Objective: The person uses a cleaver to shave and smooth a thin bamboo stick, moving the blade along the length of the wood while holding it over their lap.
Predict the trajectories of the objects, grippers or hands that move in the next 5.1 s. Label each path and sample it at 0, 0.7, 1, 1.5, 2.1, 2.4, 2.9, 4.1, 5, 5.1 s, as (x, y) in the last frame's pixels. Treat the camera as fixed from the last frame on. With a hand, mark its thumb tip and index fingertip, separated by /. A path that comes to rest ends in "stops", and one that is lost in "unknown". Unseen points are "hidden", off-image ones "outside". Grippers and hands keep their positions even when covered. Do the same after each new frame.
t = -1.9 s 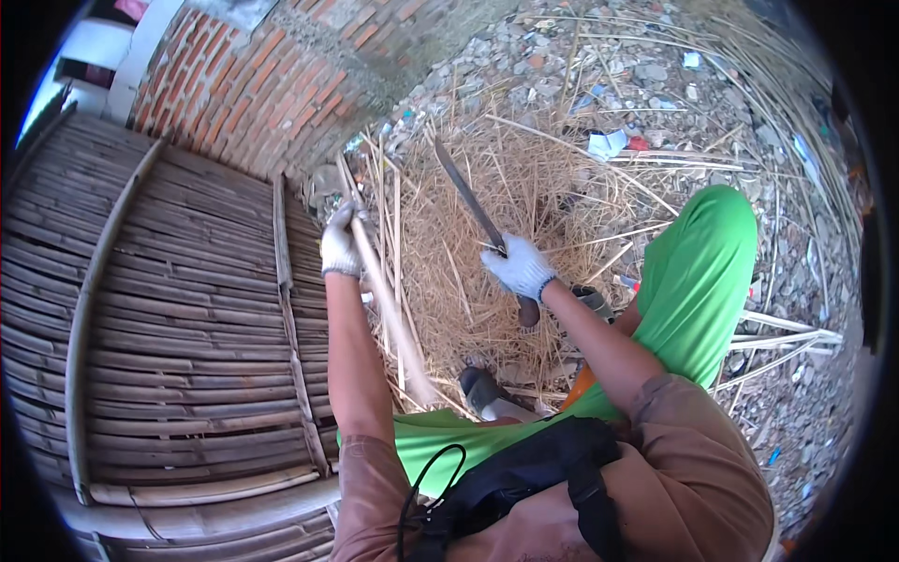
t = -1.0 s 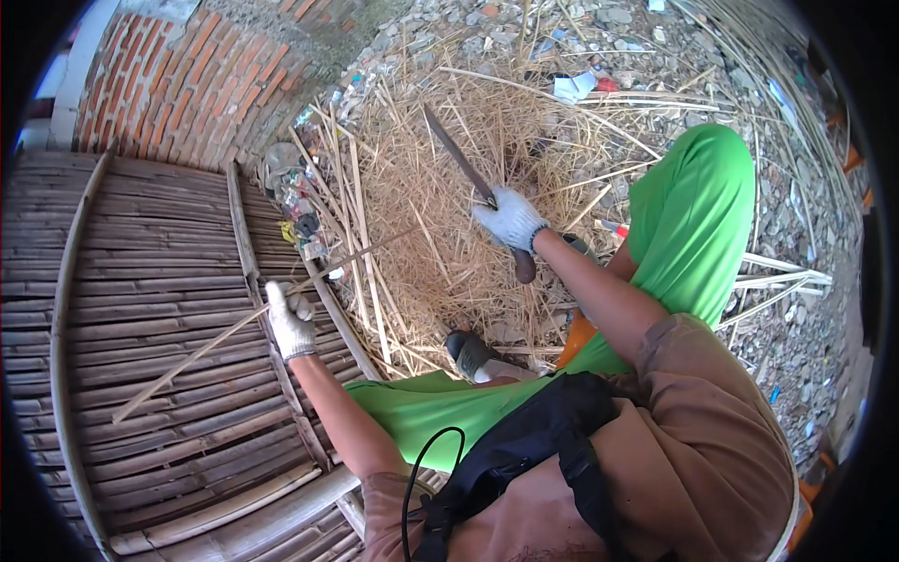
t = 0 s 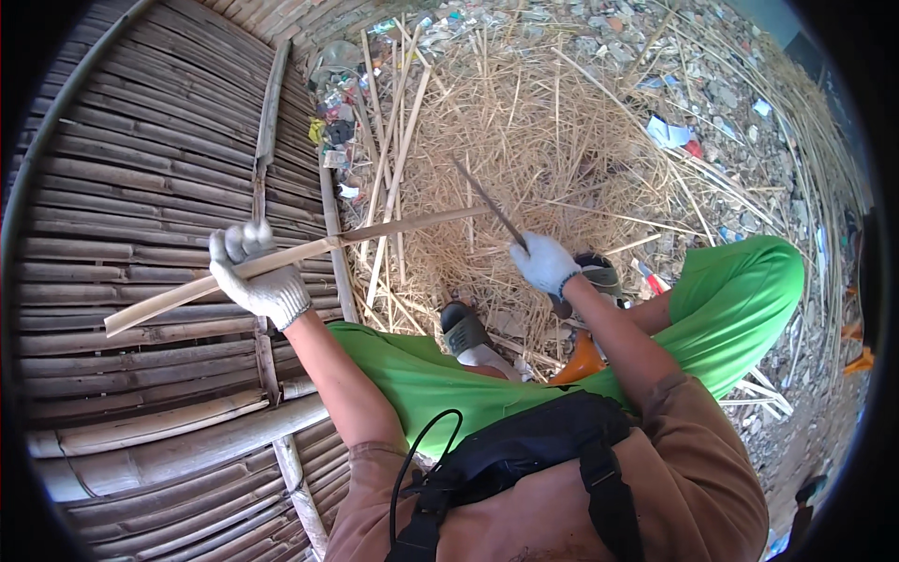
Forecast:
cleaver with curved brown handle: (504, 221) (359, 242) (381, 238) (406, 230) (397, 237) (413, 243) (410, 240) (495, 251) (398, 247) (390, 247)
thin flat bamboo strip: (332, 243) (329, 244) (332, 243) (356, 229) (358, 226) (357, 234) (356, 233) (348, 234) (346, 247) (343, 249)
left hand: (215, 259)/(226, 231) (248, 242)/(264, 241) (258, 242)/(269, 236) (272, 229)/(281, 221) (262, 229)/(268, 225) (252, 238)/(259, 236) (248, 237)/(257, 235) (245, 238)/(253, 242) (249, 253)/(255, 251) (249, 258)/(255, 254)
right hand: (512, 247)/(523, 249) (403, 274)/(420, 272) (419, 268)/(436, 266) (437, 255)/(451, 258) (451, 271)/(462, 273) (457, 278)/(464, 278) (466, 277)/(470, 275) (510, 267)/(514, 269) (437, 281)/(445, 275) (421, 286)/(427, 279)

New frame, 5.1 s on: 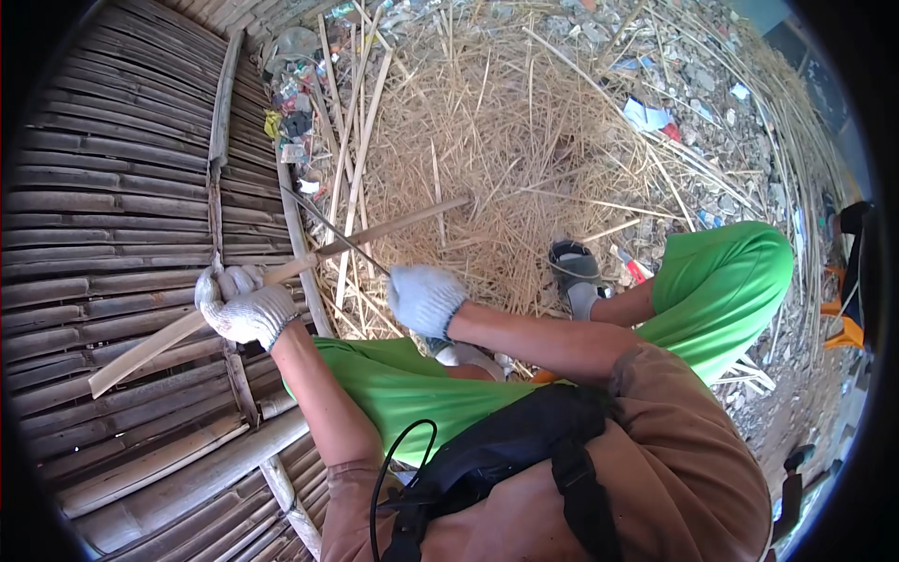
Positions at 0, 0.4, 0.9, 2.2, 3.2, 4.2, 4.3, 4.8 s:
cleaver with curved brown handle: (358, 250) (418, 234) (340, 258) (313, 253) (443, 194) (362, 189) (360, 206) (340, 224)
thin flat bamboo strip: (308, 260) (316, 251) (305, 263) (312, 258) (296, 107) (297, 188) (290, 211) (286, 247)
left hand: (205, 280)/(212, 275) (209, 270)/(216, 266) (205, 277)/(212, 275) (233, 257)/(243, 247) (216, 23)/(224, 24) (149, 158)/(165, 161) (142, 196)/(158, 200) (148, 265)/(161, 263)
right hand: (394, 291)/(400, 281) (436, 277)/(440, 271) (380, 295)/(393, 291) (358, 284)/(374, 277) (439, 193)/(448, 191) (392, 227)/(408, 228) (405, 241)/(418, 242) (381, 260)/(397, 262)

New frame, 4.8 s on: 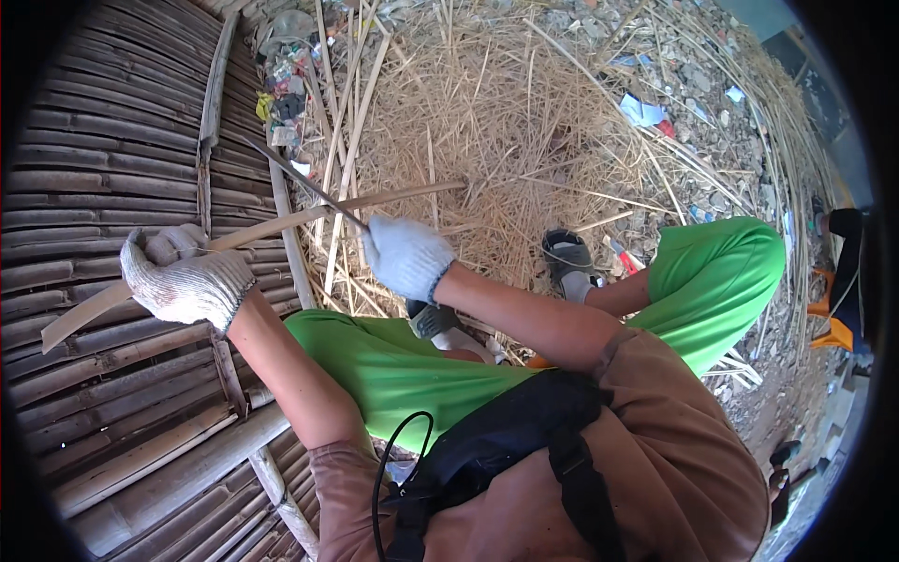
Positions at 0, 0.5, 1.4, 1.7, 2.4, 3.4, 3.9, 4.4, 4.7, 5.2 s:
cleaver with curved brown handle: (334, 204) (333, 213) (404, 224) (437, 209) (419, 232) (413, 217) (404, 230) (426, 236) (498, 229) (511, 220)
thin flat bamboo strip: (281, 223) (288, 228) (302, 213) (306, 216) (296, 221) (296, 220) (296, 221) (305, 217) (294, 220) (308, 161)
left hand: (134, 241)/(148, 240) (140, 250)/(149, 252) (133, 242)/(141, 237) (135, 246)/(145, 245) (135, 255)/(144, 256) (138, 254)/(146, 253) (136, 252)/(151, 254) (142, 245)/(152, 255) (145, 244)/(153, 249) (312, 163)/(297, 146)
right hand: (376, 242)/(392, 244) (384, 246)/(397, 245) (421, 241)/(427, 244) (451, 238)/(454, 238) (437, 248)/(443, 250) (448, 252)/(449, 248) (432, 261)/(434, 263) (442, 252)/(448, 253) (510, 258)/(511, 257) (527, 252)/(535, 266)

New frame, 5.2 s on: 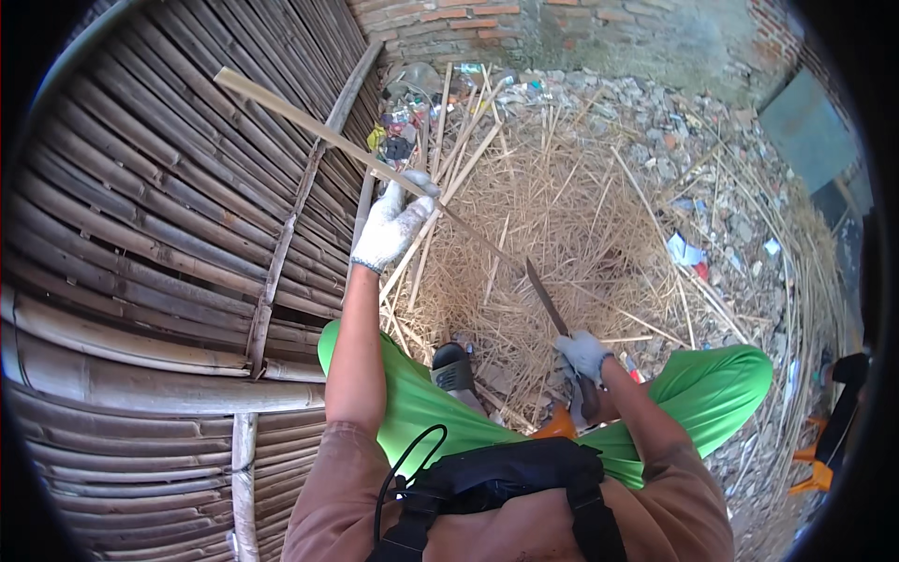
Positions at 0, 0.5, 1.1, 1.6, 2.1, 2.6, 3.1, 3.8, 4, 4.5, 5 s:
cleaver with curved brown handle: (552, 312) (588, 305) (491, 284) (476, 291) (583, 284) (503, 293) (498, 286) (511, 302) (469, 294) (559, 264) (541, 281)
thin flat bamboo strip: (428, 198) (418, 212) (480, 275) (484, 283) (496, 274) (479, 287) (481, 286) (491, 292) (488, 293) (562, 272) (528, 277)
left hand: (431, 200)/(425, 183) (368, 181)/(367, 183) (377, 232)/(392, 245) (371, 245)/(386, 261) (386, 233)/(404, 221) (374, 244)/(389, 251) (386, 247)/(403, 251) (390, 259)/(398, 263) (386, 253)/(395, 260) (452, 236)/(462, 220) (369, 253)/(379, 261)
right hand: (556, 342)/(558, 357) (583, 327)/(580, 340) (513, 320)/(518, 321) (501, 326)/(505, 328) (583, 309)/(581, 317) (510, 315)/(511, 325) (502, 310)/(504, 324) (508, 318)/(502, 338) (471, 320)/(471, 337) (555, 289)/(551, 300) (537, 299)/(536, 312)

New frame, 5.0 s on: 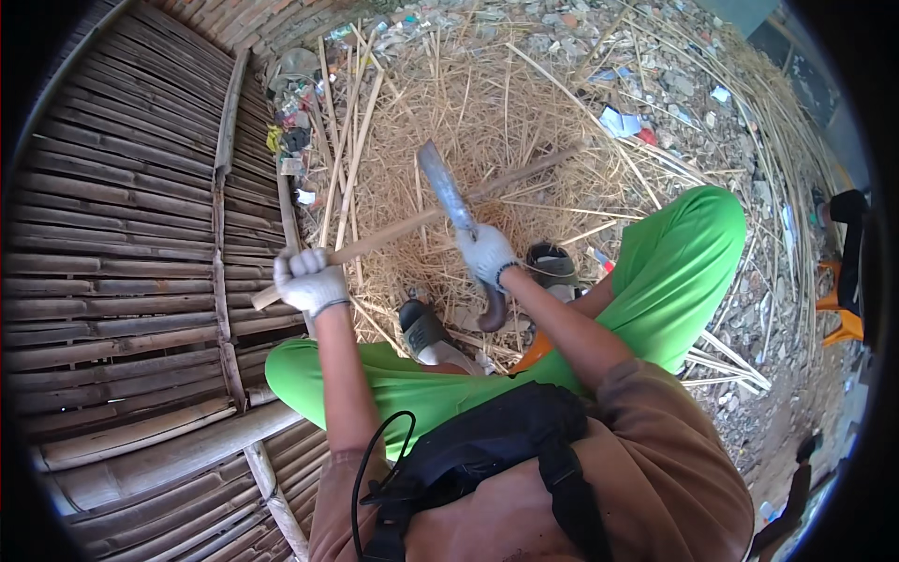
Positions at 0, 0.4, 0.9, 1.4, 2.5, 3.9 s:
cleaver with curved brown handle: (458, 211) (478, 213) (459, 219) (444, 221) (398, 258) (537, 186)
left hand: (275, 264)/(285, 267) (288, 261)/(298, 265) (292, 265)/(300, 274) (295, 270)/(301, 275) (298, 264)/(304, 270) (256, 266)/(268, 260)
right hand: (459, 231)/(468, 243) (474, 230)/(479, 247) (469, 230)/(475, 245) (451, 239)/(459, 253) (434, 278)/(443, 265) (543, 194)/(547, 209)

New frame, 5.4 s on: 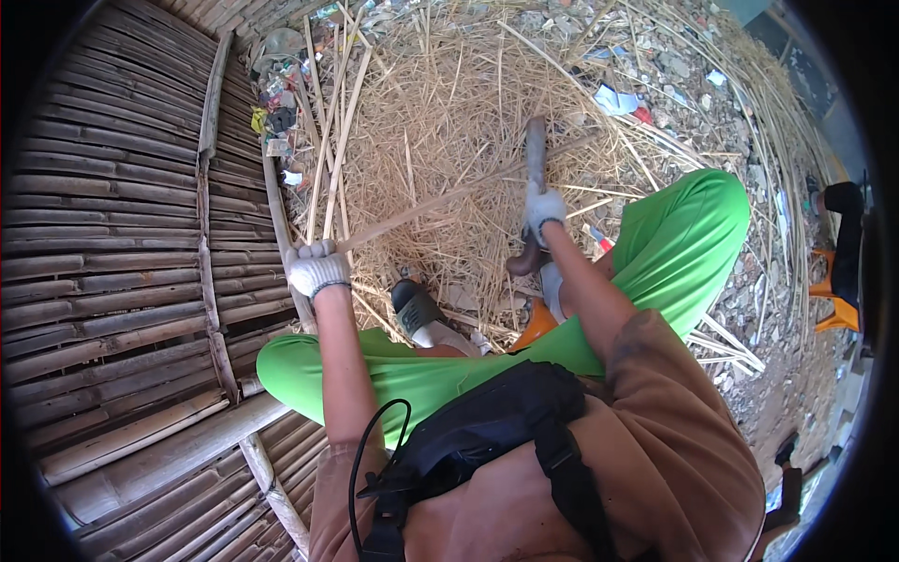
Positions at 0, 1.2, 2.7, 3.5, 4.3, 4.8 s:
cleaver with curved brown handle: (535, 174) (537, 185) (455, 198) (542, 174) (469, 190) (475, 185)
thin flat bamboo strip: (455, 192) (486, 202) (465, 188) (475, 185) (456, 191) (458, 191)
left hand: (295, 239)/(301, 245) (338, 230)/(344, 238) (293, 233)/(303, 236) (300, 233)/(313, 232) (292, 244)/(300, 251) (286, 251)/(293, 251)
right hand: (520, 185)/(522, 203) (530, 194)/(537, 210) (465, 209)/(473, 225) (534, 180)/(540, 198) (471, 208)/(479, 217) (477, 200)/(485, 210)

